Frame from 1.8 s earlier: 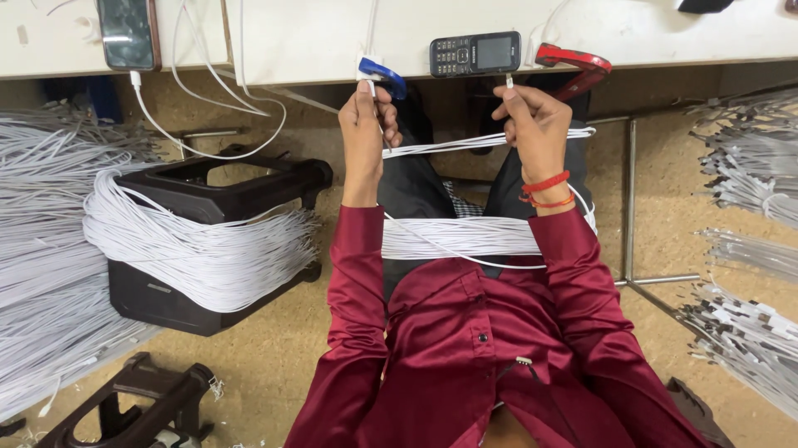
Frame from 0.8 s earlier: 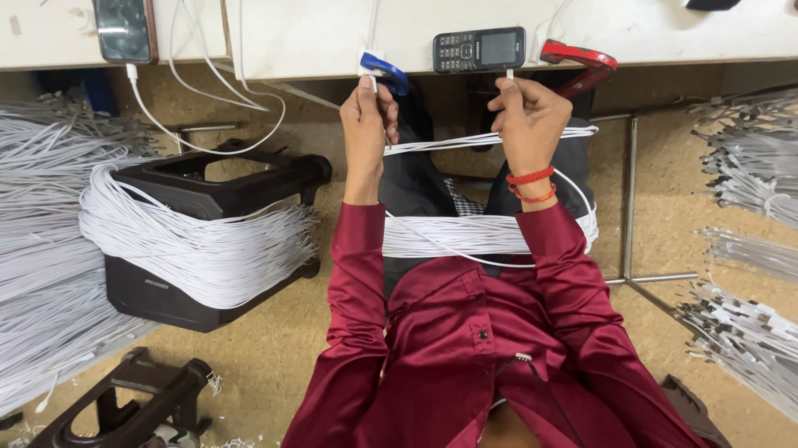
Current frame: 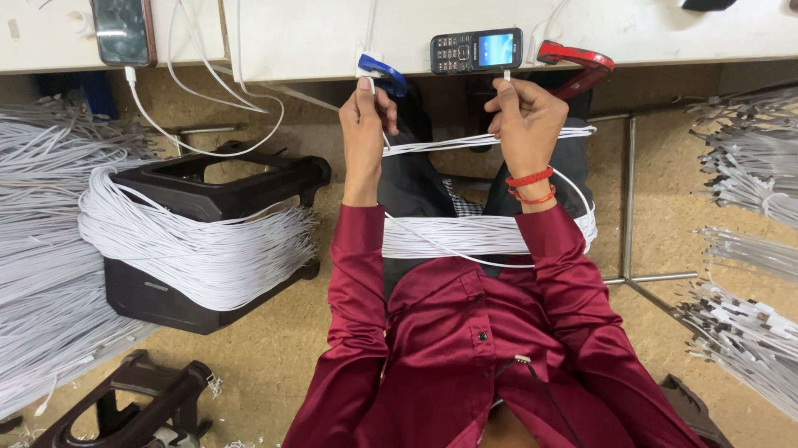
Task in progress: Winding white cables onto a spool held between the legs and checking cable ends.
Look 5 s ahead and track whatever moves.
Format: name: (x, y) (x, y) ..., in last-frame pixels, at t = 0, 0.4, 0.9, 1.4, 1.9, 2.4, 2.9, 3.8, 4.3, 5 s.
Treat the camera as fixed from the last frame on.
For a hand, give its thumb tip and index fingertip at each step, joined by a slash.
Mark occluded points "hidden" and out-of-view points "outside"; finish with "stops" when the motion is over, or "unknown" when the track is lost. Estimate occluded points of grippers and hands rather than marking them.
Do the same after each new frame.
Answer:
white USB cable: (499, 264) (501, 262) (489, 247) (477, 137) hidden hidden hidden hidden hidden hidden
white USB cable: hidden hidden hidden hidden hidden (474, 207) (479, 215) (470, 253) stops
left hand: (361, 79)/(385, 106) (361, 78)/(380, 112) (222, 121)/(252, 118) (144, 219)/(175, 210) (309, 179)/(317, 180) (420, 212)/(448, 240) (294, 217)/(310, 218) (152, 258)/(191, 235) (371, 105)/(388, 112) (369, 79)/(385, 91)
right hand: (502, 82)/(493, 86) (493, 107)/(486, 108) (763, 89)/(746, 84) outside (546, 179)/(552, 174) (489, 213)/(495, 208) (609, 226)/(615, 220) (755, 206)/(748, 200) (574, 139)/(566, 136) (529, 145)/(525, 143)

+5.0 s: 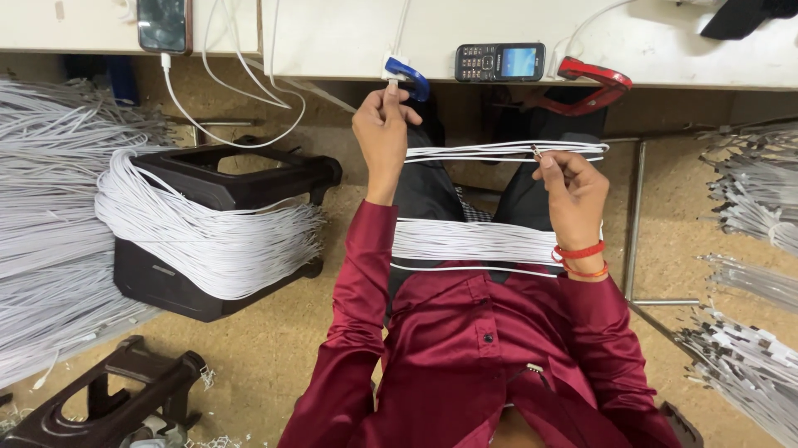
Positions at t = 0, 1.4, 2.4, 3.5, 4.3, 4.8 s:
left hand: (392, 85)/(406, 97) (389, 77)/(412, 95) (389, 77)/(409, 98) (391, 80)/(411, 101) (389, 79)/(410, 102) (361, 102)/(382, 117)
right hand: (544, 160)/(540, 158) (531, 163)/(524, 163) (528, 108)/(520, 112) (530, 91)/(522, 98) (528, 95)/(519, 100) (591, 121)/(590, 119)

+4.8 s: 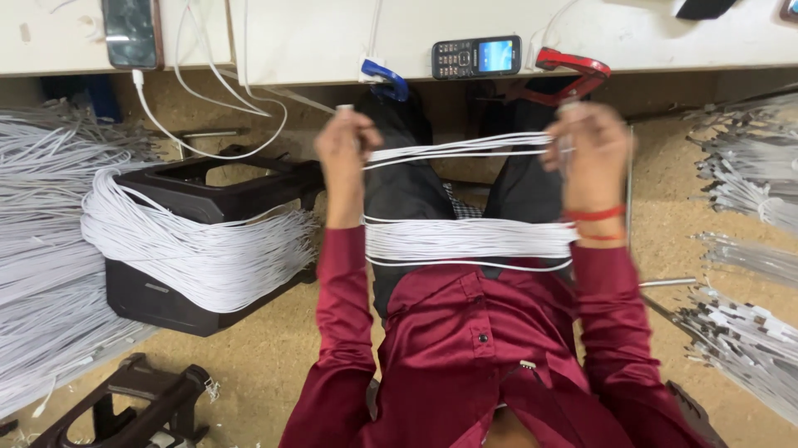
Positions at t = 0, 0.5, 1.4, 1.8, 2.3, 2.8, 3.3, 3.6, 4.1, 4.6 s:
white USB cable: (474, 261) (476, 166) hidden hidden hidden hidden hidden hidden hidden hidden
white USB cable: hidden hidden (486, 228) (491, 225) (525, 221) (479, 243) (514, 156) (496, 154) (487, 155) (486, 154)
left hand: (342, 109)/(363, 122) (111, 231)/(144, 211) (373, 175)/(362, 166) (435, 220)/(465, 222) (267, 238)/(288, 235) (178, 252)/(185, 227) (372, 128)/(391, 134) (385, 105)/(406, 116) (378, 102)/(399, 116) (384, 95)/(391, 103)

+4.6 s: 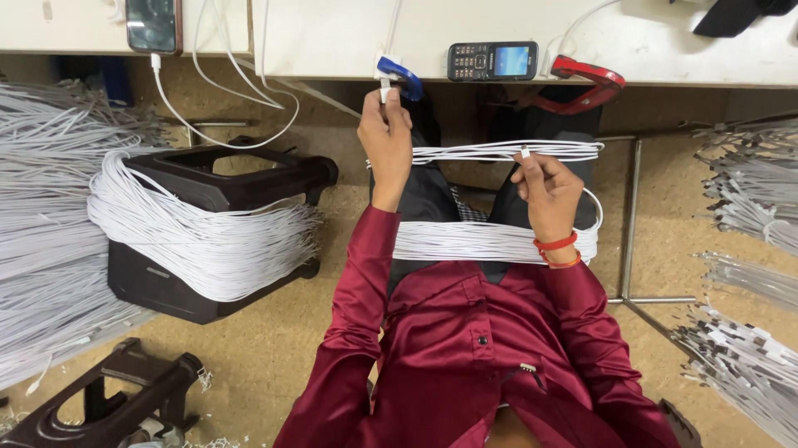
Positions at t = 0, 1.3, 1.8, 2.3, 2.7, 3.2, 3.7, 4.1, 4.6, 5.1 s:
white USB cable: (493, 157) (489, 157) (490, 156) (501, 175) (499, 176) (493, 185) stops
left hand: (393, 90)/(400, 99) (381, 90)/(409, 110) (378, 80)/(405, 102) stops
right hand: (529, 159)/(518, 160) (525, 161)/(514, 160) (525, 159)/(514, 160) (531, 99)/(517, 104) (527, 93)/(513, 101) (525, 84)/(509, 95) (526, 88)/(509, 96) (525, 89)/(508, 96) (526, 86)/(505, 103) (525, 84)/(506, 103)

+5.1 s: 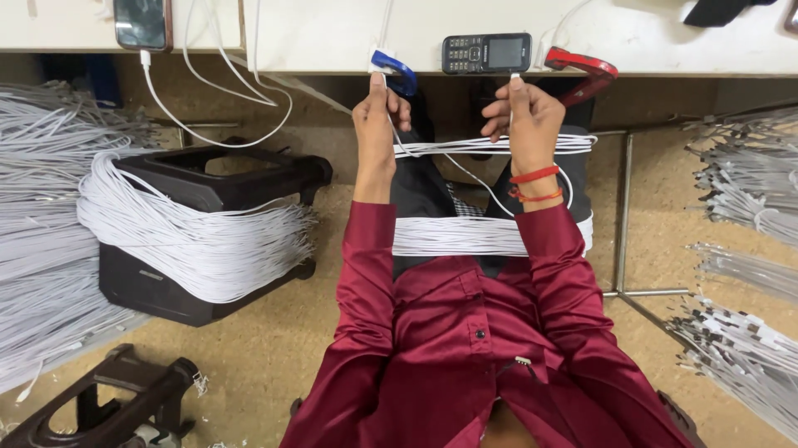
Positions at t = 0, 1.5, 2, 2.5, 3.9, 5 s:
white USB cable: (481, 183) (513, 277) (408, 322) (307, 365) (377, 383) (377, 383)
white USB cable: hidden hidden hidden hidden (480, 211) (470, 248)
left hand: (374, 74)/(391, 109) (52, 325)/(156, 313) outside/(42, 271) (277, 292)/(297, 298) (327, 220)/(340, 217) (147, 231)/(158, 213)

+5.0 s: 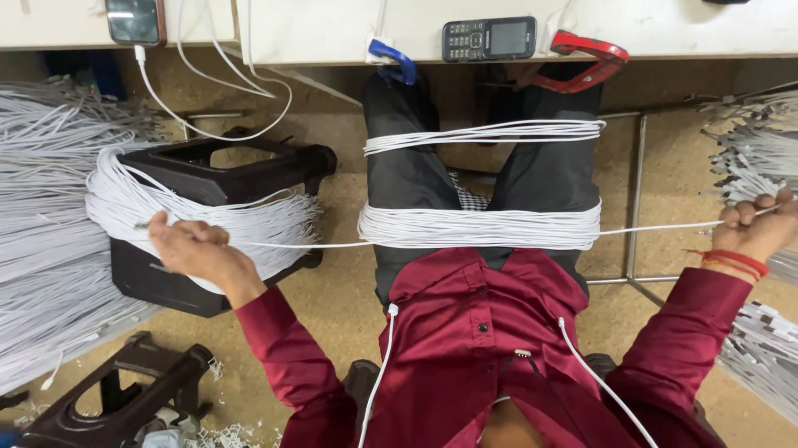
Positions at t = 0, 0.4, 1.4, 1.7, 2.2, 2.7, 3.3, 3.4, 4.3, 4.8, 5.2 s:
left hand: (152, 229)/(162, 210) (367, 109)/(388, 110) (374, 69)/(395, 87) (369, 70)/(390, 88) (373, 71)/(396, 80) (387, 73)/(393, 77) (369, 71)/(396, 84) (371, 70)/(398, 84) (375, 63)/(402, 77) (370, 59)/(398, 68) (372, 60)/(400, 76)
right hand: outside/(785, 193) (648, 133)/(637, 126) (534, 141)/(524, 140) (520, 129)/(512, 129) (515, 134)/(507, 135) (512, 136)/(504, 137) (507, 142)/(500, 143) (506, 142)/(499, 143) (502, 143)/(496, 144) (509, 129)/(503, 132) (517, 72)/(512, 78)

